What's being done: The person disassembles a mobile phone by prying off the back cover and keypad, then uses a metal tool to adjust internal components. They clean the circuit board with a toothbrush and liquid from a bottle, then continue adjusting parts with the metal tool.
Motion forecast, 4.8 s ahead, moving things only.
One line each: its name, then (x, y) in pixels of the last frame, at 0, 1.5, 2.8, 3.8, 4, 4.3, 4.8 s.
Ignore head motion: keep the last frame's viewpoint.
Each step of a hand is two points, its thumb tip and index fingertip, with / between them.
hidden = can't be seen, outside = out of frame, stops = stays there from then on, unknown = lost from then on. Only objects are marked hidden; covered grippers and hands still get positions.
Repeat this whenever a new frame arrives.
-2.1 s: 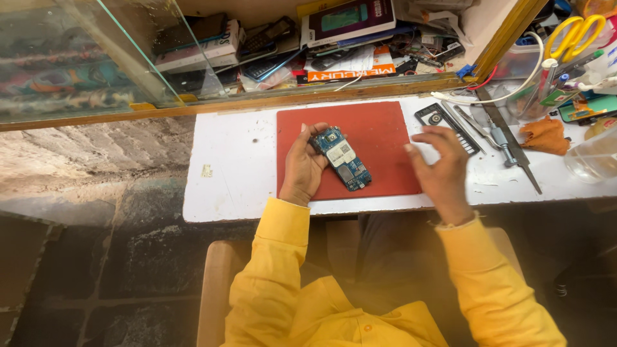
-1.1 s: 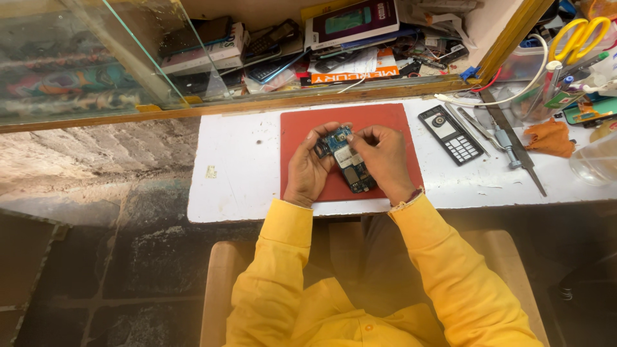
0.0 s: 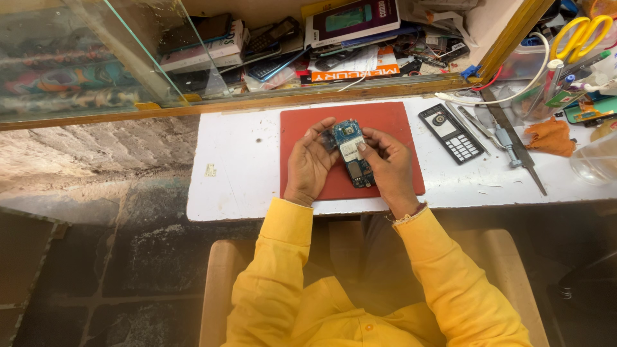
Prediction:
small black plastic speaker housing: (329, 141) (350, 131) (338, 132) stops
long metal tweezers: (465, 126) (465, 126) (466, 124) (443, 153) (422, 144) (406, 144) (414, 142)
left hand: (310, 131)/(332, 119) (339, 132)/(350, 131) (320, 125)/(343, 113) stops
right hand: (360, 146)/(361, 131) (357, 140)/(353, 136) (486, 148)/(487, 143) (417, 156)/(415, 153) (402, 146)/(398, 144) (399, 145)/(394, 139) (398, 143)/(393, 141)

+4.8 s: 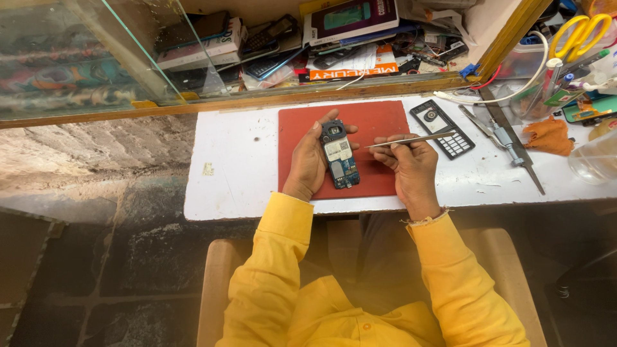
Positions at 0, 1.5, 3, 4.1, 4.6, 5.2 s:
long metal tweezers: (411, 140) (416, 140) (401, 157) hidden hidden hidden
right hand: (395, 141)/(390, 139) (393, 143)/(399, 135) (382, 156)/(384, 152) outside/(613, 173) unknown

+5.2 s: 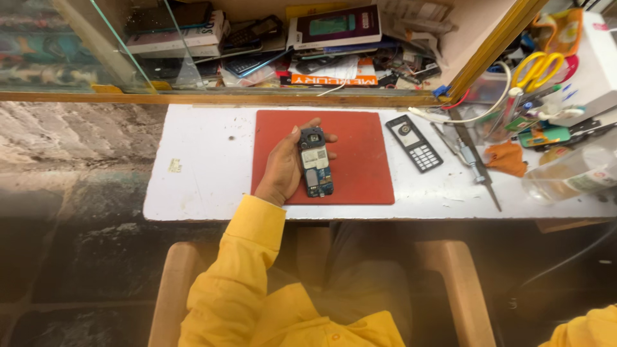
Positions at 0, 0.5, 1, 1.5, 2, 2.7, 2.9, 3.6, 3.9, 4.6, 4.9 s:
long metal tweezers: hidden (520, 214) (382, 187) (369, 167) (357, 164) (345, 161) (355, 143) (370, 155) (373, 155) (378, 157) (351, 179)
right hand: outside/(583, 190) (538, 187)/(474, 180) (365, 169)/(357, 165) (345, 161)/(341, 156) (334, 155)/(334, 150) (321, 153)/(322, 146) (326, 145)/(328, 139) (350, 152)/(350, 147) (352, 155)/(355, 147) (352, 162)/(350, 159) (330, 165)/(325, 160)

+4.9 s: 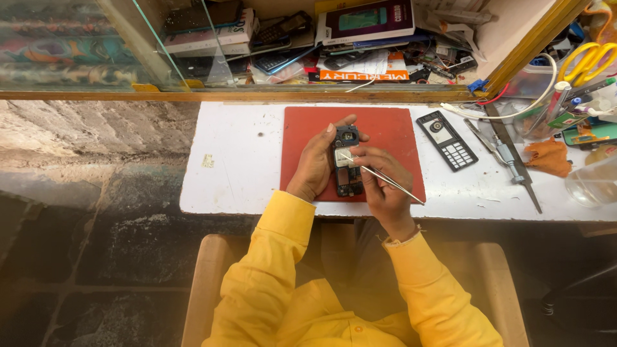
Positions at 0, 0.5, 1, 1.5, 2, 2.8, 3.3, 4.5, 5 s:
long metal tweezers: (383, 178) (378, 170) (374, 171) (386, 155) (385, 153) (403, 153) (368, 132) (368, 130) (411, 144)
left hand: (329, 122)/(354, 117) (330, 123)/(356, 117) (332, 124)/(355, 117) (331, 124)/(355, 117) (330, 122)/(356, 116) (332, 144)/(352, 117) (332, 143)/(354, 119) (332, 138)/(352, 120) (332, 133)/(353, 119)
right hand: (361, 163)/(356, 159) (358, 159)/(356, 151) (356, 159)/(354, 149) (359, 151)/(358, 145) (359, 153)/(356, 148) (390, 164)/(384, 164) (348, 155)/(361, 124) (355, 149)/(361, 126) (419, 140)/(396, 141)

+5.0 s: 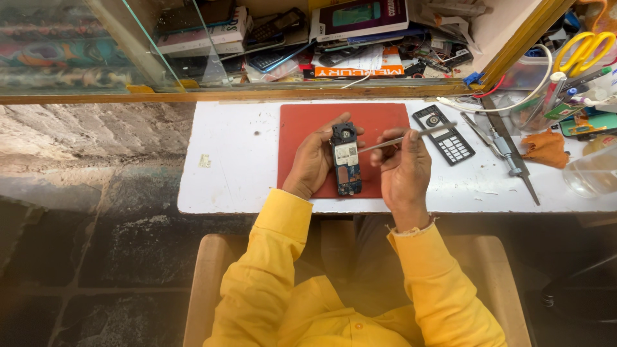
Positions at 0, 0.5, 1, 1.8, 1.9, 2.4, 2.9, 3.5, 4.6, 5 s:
long metal tweezers: (406, 139) (402, 148) (401, 147) (377, 166) (377, 168) (378, 165) (383, 158) (383, 162) (377, 163) (391, 158)
right hand: (415, 134)/(391, 136) (379, 147)/(383, 140) (376, 147)/(383, 140) (358, 155)/(360, 149) (357, 155)/(359, 150) (357, 154)/(359, 148) (360, 154)/(364, 149) (360, 154)/(365, 150) (355, 156)/(356, 150) (365, 155)/(371, 150)

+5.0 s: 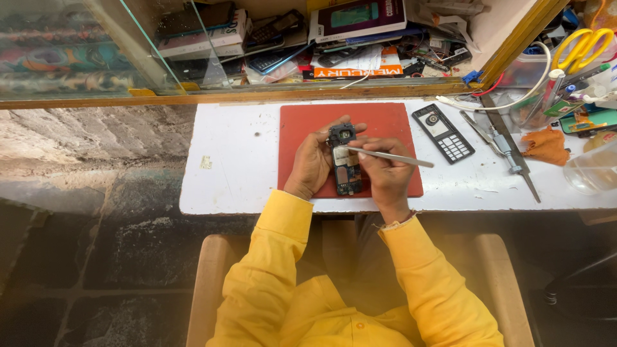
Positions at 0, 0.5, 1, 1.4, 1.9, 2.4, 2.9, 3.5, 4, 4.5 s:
small black plastic speaker housing: (342, 134) (342, 134) (344, 136) (429, 135) (482, 144) (476, 143) (476, 143) (476, 143) hidden hidden
long metal tweezers: (390, 157) (371, 146) (367, 146) (434, 138) (481, 138) (492, 141) (482, 140) (474, 149) (472, 150) (469, 144)
left hand: (323, 133)/(348, 117) (324, 133)/(348, 119) (324, 132)/(348, 119) (323, 132)/(349, 118) (331, 146)/(349, 119) (333, 147)/(349, 119) (347, 147)/(343, 115) (354, 148)/(351, 120) stops
right hand: (365, 155)/(371, 149) (358, 149)/(358, 126) (346, 148)/(348, 119) (413, 138)/(428, 119) (468, 146)/(490, 142) (490, 152)/(495, 142) (482, 149)/(486, 145) (484, 152)/(487, 147) (475, 152)/(479, 147) (463, 146)/(469, 142)

